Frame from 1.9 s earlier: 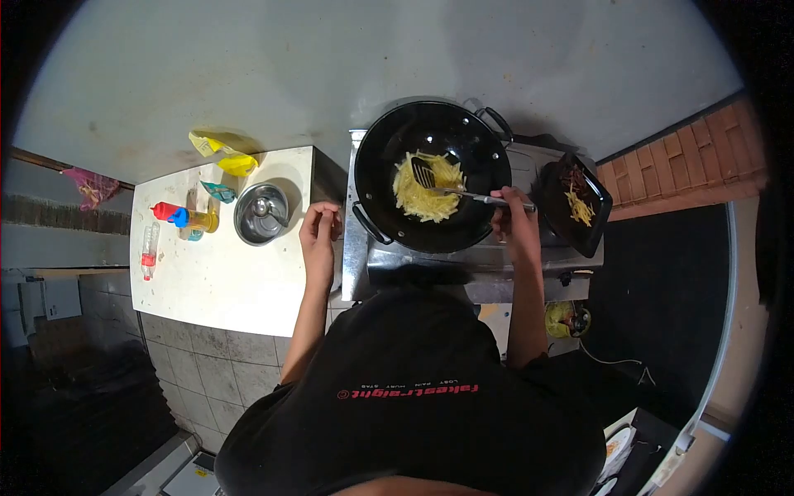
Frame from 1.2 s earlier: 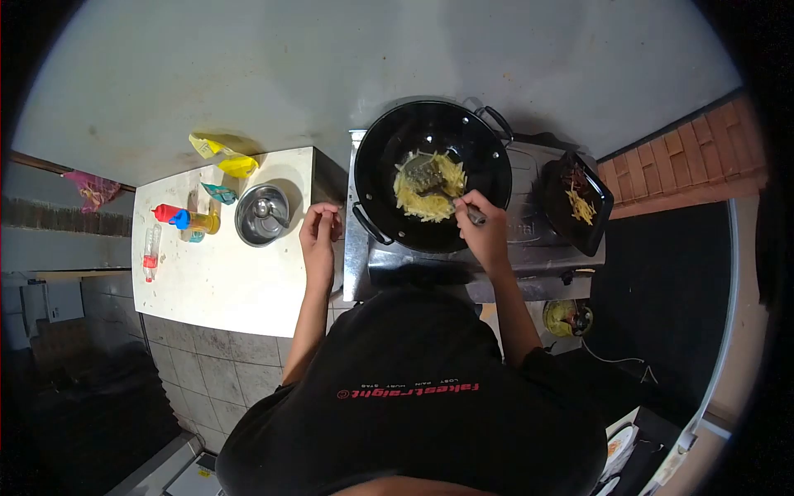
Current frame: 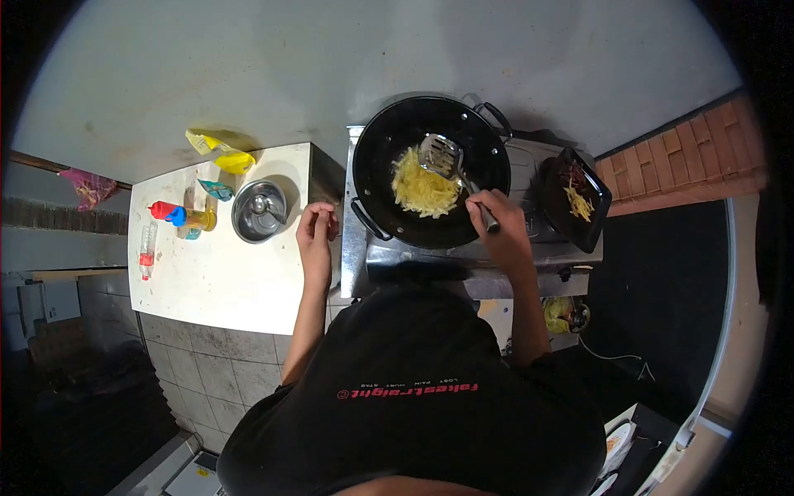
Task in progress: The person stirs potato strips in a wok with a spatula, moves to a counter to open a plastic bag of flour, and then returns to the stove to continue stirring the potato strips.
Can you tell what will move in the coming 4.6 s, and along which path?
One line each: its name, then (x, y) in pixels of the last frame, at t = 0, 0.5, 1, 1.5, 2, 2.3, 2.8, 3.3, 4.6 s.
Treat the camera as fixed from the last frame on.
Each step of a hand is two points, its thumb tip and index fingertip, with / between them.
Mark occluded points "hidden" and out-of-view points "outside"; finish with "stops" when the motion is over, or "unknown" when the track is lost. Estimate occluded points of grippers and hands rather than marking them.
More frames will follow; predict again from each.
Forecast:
slotted metal spatula: (460, 176) (449, 183) (438, 185) (449, 178) (453, 184) (436, 178) (437, 189) (435, 188) (449, 179)
right hand: (472, 205)/(476, 203) (466, 195)/(467, 198) (458, 196)/(462, 201) (458, 197)/(464, 198) (469, 197)/(468, 202) (457, 191)/(458, 200) (445, 208)/(453, 208) (447, 203)/(450, 203) (467, 197)/(464, 205)

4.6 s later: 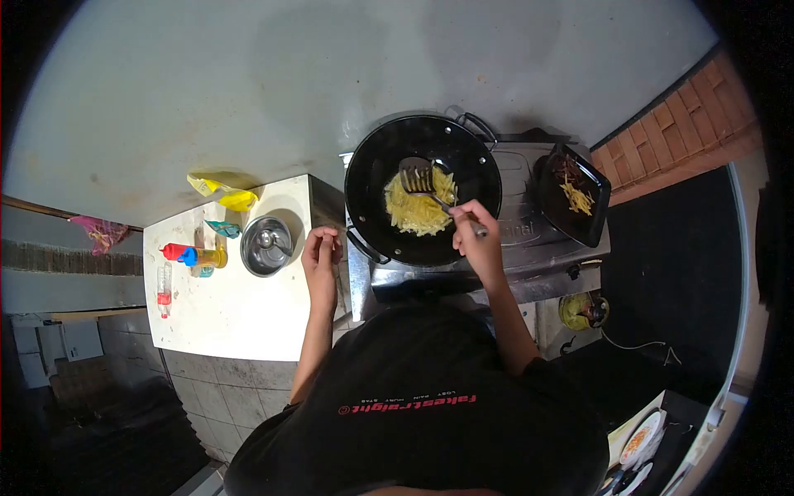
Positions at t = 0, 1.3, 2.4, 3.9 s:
slotted metal spatula: (435, 197) (423, 212) (461, 176) (467, 189)
right hand: (455, 212)/(453, 220) (442, 217)/(442, 217) (475, 201)/(475, 196) (469, 214)/(471, 207)

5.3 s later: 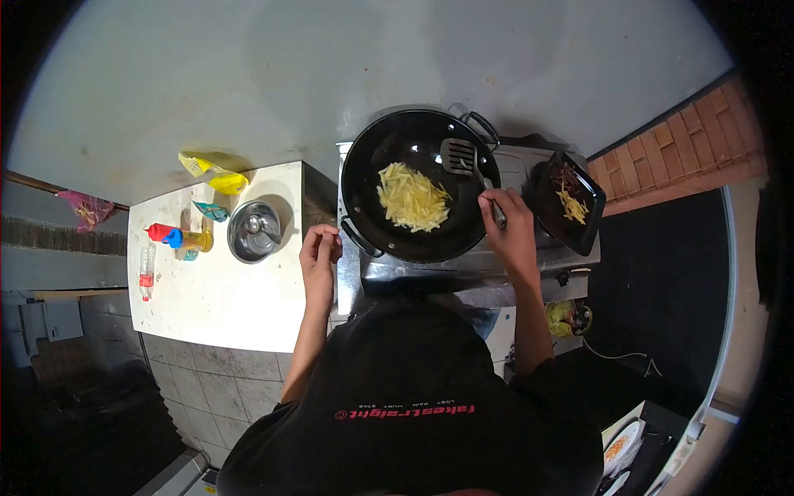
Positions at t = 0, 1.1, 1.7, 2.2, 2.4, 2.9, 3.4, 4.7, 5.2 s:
slotted metal spatula: (476, 174) (452, 207) (463, 204) (480, 183) (469, 184) (454, 200) (457, 200) (412, 226) (412, 231)
left hand: (330, 232)/(338, 233) outside/(521, 493) (428, 349)/(436, 330) (349, 240)/(345, 251) (351, 237)/(354, 258) (357, 237)/(354, 257) stops
right hand: (483, 201)/(486, 196) (463, 223)/(468, 222) (472, 222)/(480, 221) (488, 169)/(498, 173) (481, 164)/(486, 171) (469, 203)/(466, 210) (463, 237)/(461, 228) (428, 272)/(424, 260) (424, 282)/(415, 261)

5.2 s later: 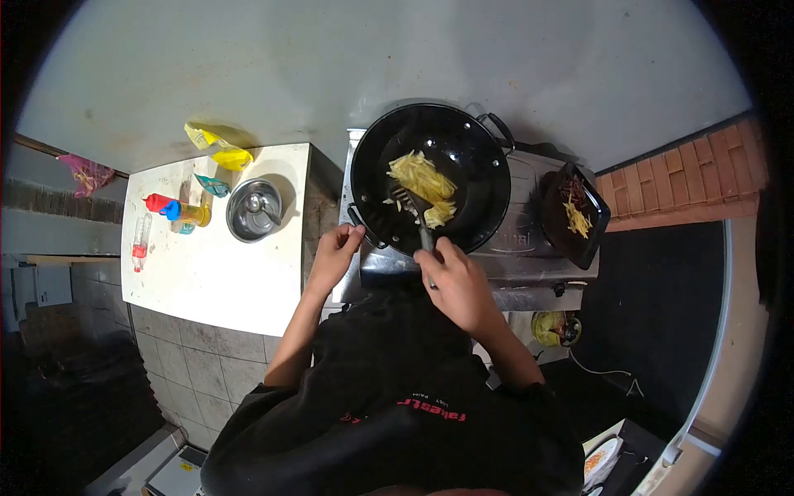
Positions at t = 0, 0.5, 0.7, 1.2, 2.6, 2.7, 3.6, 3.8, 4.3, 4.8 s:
slotted metal spatula: (421, 226) (421, 229) (411, 231) (440, 198) (422, 219) (415, 219) (414, 206) (410, 217) (417, 210) (462, 199)
right hand: (427, 279)/(420, 257) (429, 283)/(423, 264) (414, 278)/(411, 267) (453, 243)/(451, 230) (428, 250)/(426, 243) (419, 251)/(417, 244) (417, 243)/(419, 235) (412, 256)/(414, 249) (424, 238)/(425, 227) (490, 208)/(482, 216)

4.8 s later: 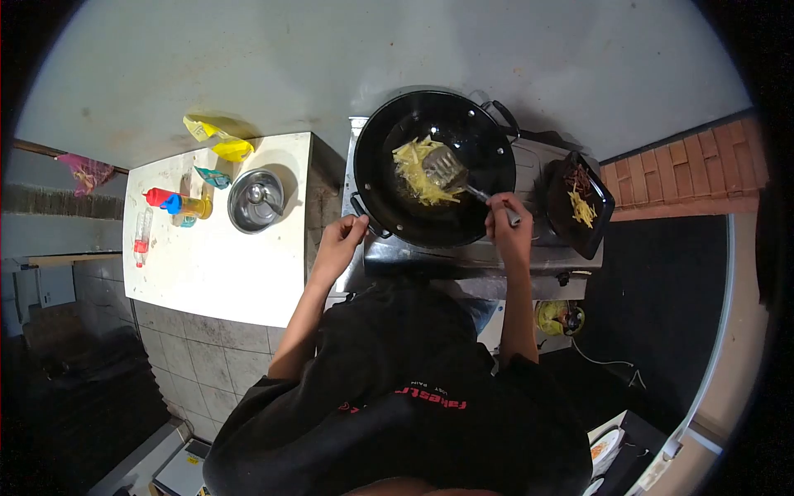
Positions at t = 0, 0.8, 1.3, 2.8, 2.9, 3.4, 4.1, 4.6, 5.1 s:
slotted metal spatula: (468, 187) (461, 193) (455, 199) (452, 209) (453, 207) (450, 198) (446, 206) (441, 206) (444, 195)
left hand: (365, 217)/(363, 240) (367, 215)/(364, 238) (367, 215)/(363, 239) (364, 219)/(369, 248) (365, 219)/(371, 248) (366, 220)/(372, 245) (367, 225)/(350, 199) (365, 231)/(356, 212) (364, 229)/(352, 205)
right hand: (496, 197)/(488, 204) (485, 209)/(479, 215) (466, 218)/(470, 221) (461, 229)/(460, 221) (463, 230)/(462, 222) (463, 238)/(460, 231) (459, 228)/(461, 227) (446, 229)/(451, 228) (457, 215)/(459, 214)

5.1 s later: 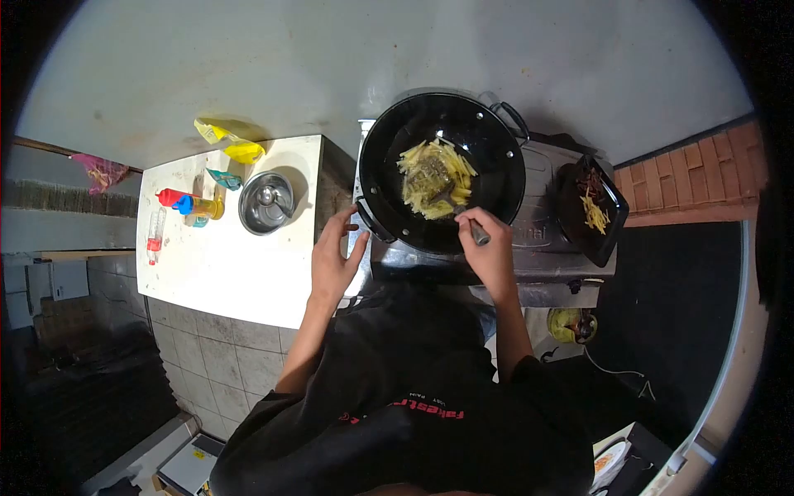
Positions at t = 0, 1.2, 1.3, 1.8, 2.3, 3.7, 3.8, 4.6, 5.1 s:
slotted metal spatula: (449, 200) (453, 203) (447, 203) (477, 162) (456, 136) (449, 145) (453, 145) (443, 146) (421, 120)
left hand: (367, 234)/(355, 209) (357, 225)/(355, 213) (356, 224)/(354, 212) stops
right hand: (462, 221)/(464, 219) (461, 222)/(467, 228) (462, 224)/(468, 229) (496, 184)/(495, 167) (474, 136)/(466, 122) (466, 146)/(454, 140) (470, 143)/(461, 137) (457, 153)/(441, 151) (443, 127)/(430, 121)

